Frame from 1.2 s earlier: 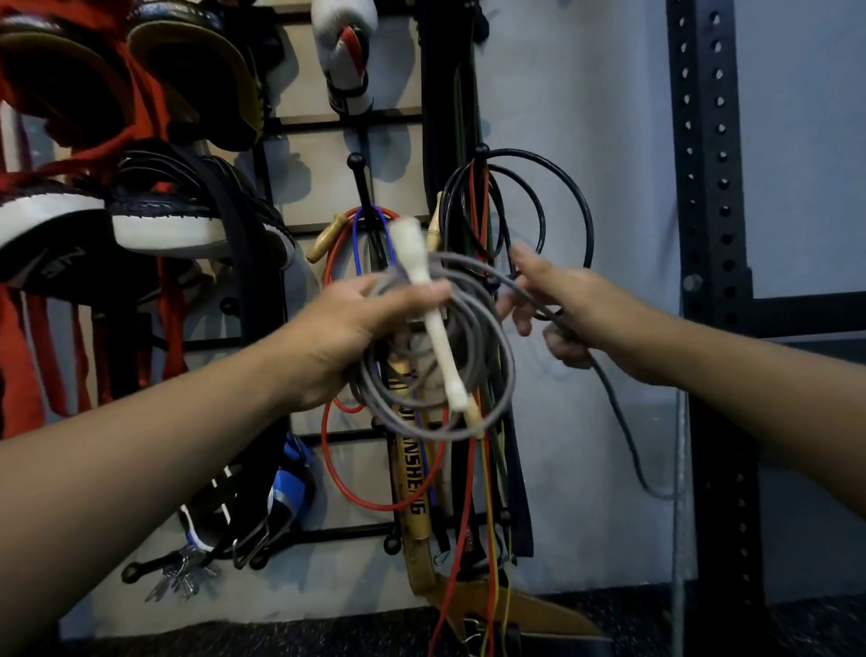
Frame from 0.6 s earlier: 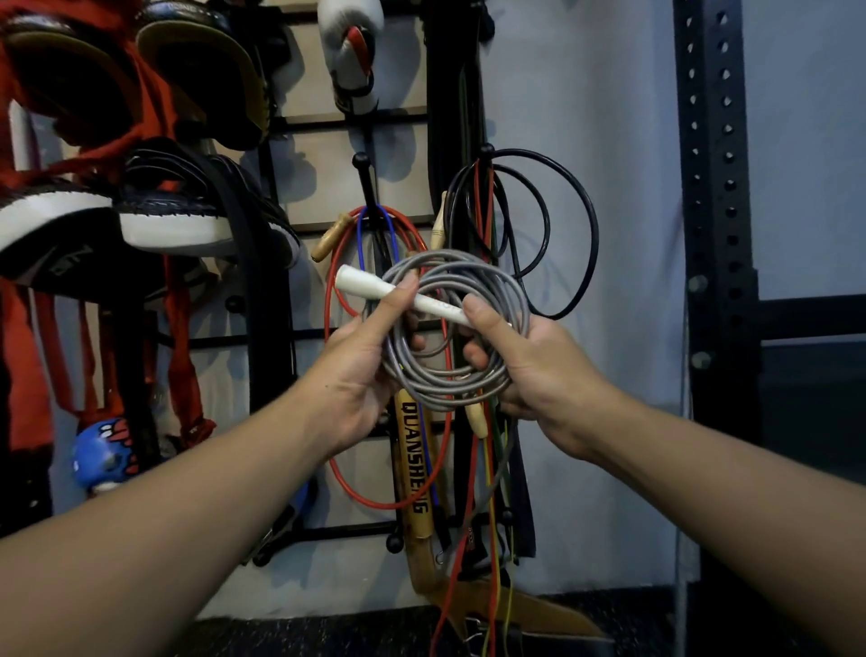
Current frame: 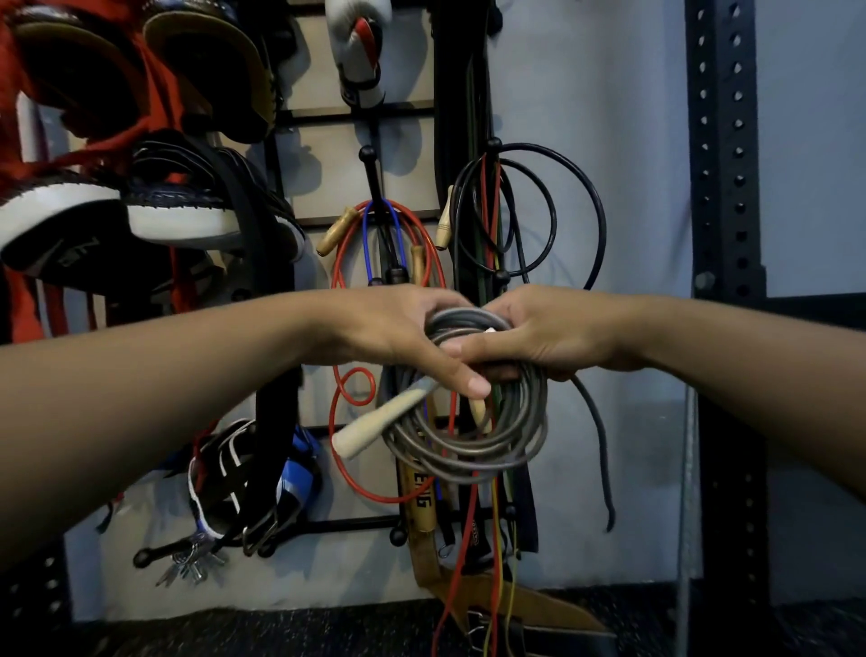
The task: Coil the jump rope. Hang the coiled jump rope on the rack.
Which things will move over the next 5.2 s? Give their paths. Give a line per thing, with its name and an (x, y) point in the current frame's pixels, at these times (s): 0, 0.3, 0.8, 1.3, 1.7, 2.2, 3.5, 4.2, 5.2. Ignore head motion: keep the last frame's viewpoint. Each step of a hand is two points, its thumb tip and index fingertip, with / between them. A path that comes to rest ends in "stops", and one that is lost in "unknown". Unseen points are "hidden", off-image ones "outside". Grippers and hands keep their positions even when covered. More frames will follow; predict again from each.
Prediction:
gray jump rope with white handle: (464, 400) (476, 426) (456, 339) (462, 314) (472, 308) (455, 369) (444, 355) (436, 400) outside
left hand: (476, 395)/(490, 345) (498, 400)/(474, 398) (435, 305)/(442, 321) (429, 293)/(436, 301) (453, 303)/(450, 313) (480, 342)/(486, 256) (437, 310)/(432, 322) (395, 333)/(418, 371) outside
right hand: (443, 343)/(481, 372) (469, 346)/(495, 377) (565, 275)/(537, 329) (466, 317)/(446, 355) (481, 331)/(484, 369) (475, 340)/(499, 351) (446, 285)/(439, 326) (457, 365)/(449, 399) outside

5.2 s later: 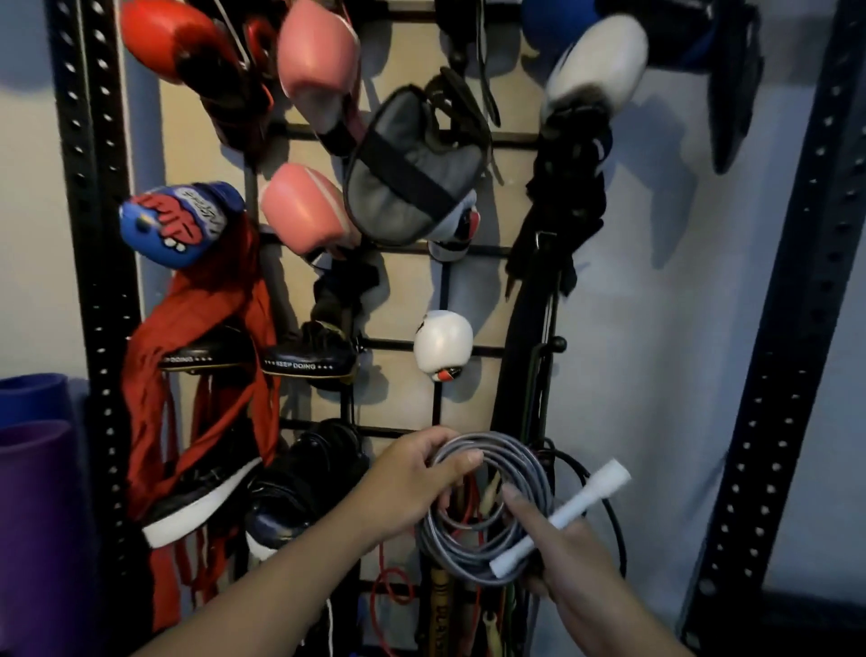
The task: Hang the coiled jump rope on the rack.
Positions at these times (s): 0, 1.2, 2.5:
gray jump rope with white handle: (487, 508) (441, 460) (433, 455)
left hand: (481, 449)/(477, 455) (428, 437)/(427, 430) (433, 457)/(426, 425)
right hand: (494, 496)/(502, 529) (451, 446)/(459, 465) (439, 453)/(446, 470)

